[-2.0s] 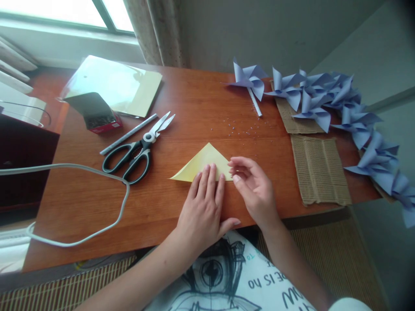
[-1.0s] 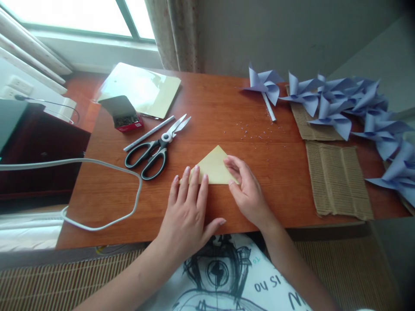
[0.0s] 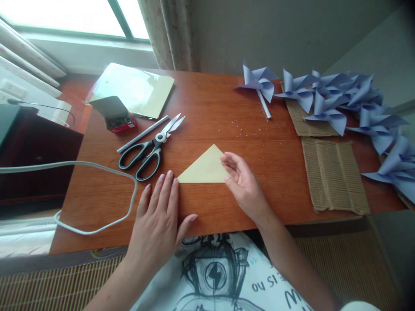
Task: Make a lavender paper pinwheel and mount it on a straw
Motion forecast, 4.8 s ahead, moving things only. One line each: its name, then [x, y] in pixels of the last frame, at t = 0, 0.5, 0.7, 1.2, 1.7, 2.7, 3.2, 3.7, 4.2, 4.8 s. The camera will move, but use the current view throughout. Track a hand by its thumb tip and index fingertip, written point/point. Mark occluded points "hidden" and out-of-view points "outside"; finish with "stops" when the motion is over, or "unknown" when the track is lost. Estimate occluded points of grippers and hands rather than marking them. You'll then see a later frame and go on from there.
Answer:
yellow paper square: [211, 168] [213, 170] [214, 172] [217, 178] [226, 175] [231, 177] [229, 179] [222, 168] [218, 170] [217, 172]
right hand: [224, 176]/[224, 156] [231, 166]/[225, 153] [228, 169]/[225, 153] [228, 176]/[229, 159] [235, 170]/[236, 164] [241, 169]/[241, 157] [236, 165]/[236, 152] [245, 163]/[243, 147] [231, 175]/[217, 165] [223, 196]/[215, 170]

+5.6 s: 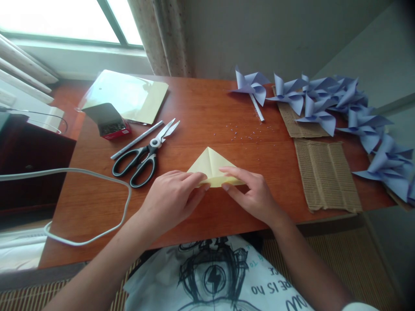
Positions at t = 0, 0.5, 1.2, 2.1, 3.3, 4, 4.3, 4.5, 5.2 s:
yellow paper square: [212, 173] [212, 169] [215, 168] [216, 181] stops
left hand: [204, 186]/[204, 183] [222, 206]/[227, 183] [229, 208]/[226, 179] [215, 166]/[212, 170] [217, 166]/[214, 171] [215, 169]/[213, 171] [214, 167]/[213, 171] [214, 168]/[213, 171] [213, 164]/[212, 164]
right hand: [223, 186]/[218, 171] [219, 174]/[216, 156] [224, 155]/[225, 143] [212, 164]/[215, 166] [211, 163]/[216, 165] [216, 161]/[215, 163] [215, 161]/[215, 163] [215, 161]/[215, 163] [218, 156]/[216, 159]

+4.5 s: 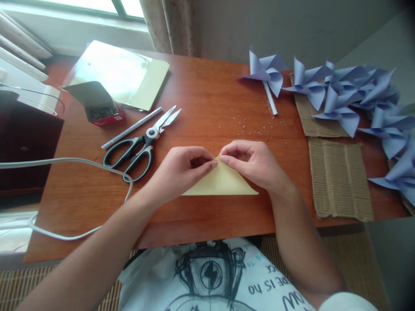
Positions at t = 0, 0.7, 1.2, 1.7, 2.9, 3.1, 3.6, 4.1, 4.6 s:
yellow paper square: [218, 181] [220, 178] [217, 171] stops
left hand: [218, 167]/[216, 169] [216, 162]/[216, 161] [234, 203]/[230, 175] [234, 203]/[228, 172] [235, 203]/[228, 171] [234, 202]/[227, 172] [246, 228]/[227, 179] [250, 237]/[230, 180] unknown
right hand: [220, 159]/[219, 161] [222, 153]/[220, 157] [222, 146]/[220, 149] [221, 145]/[218, 148] [221, 147]/[218, 152] [220, 146]/[218, 151] [220, 147]/[217, 149] [223, 159]/[219, 146] [263, 182]/[258, 159]

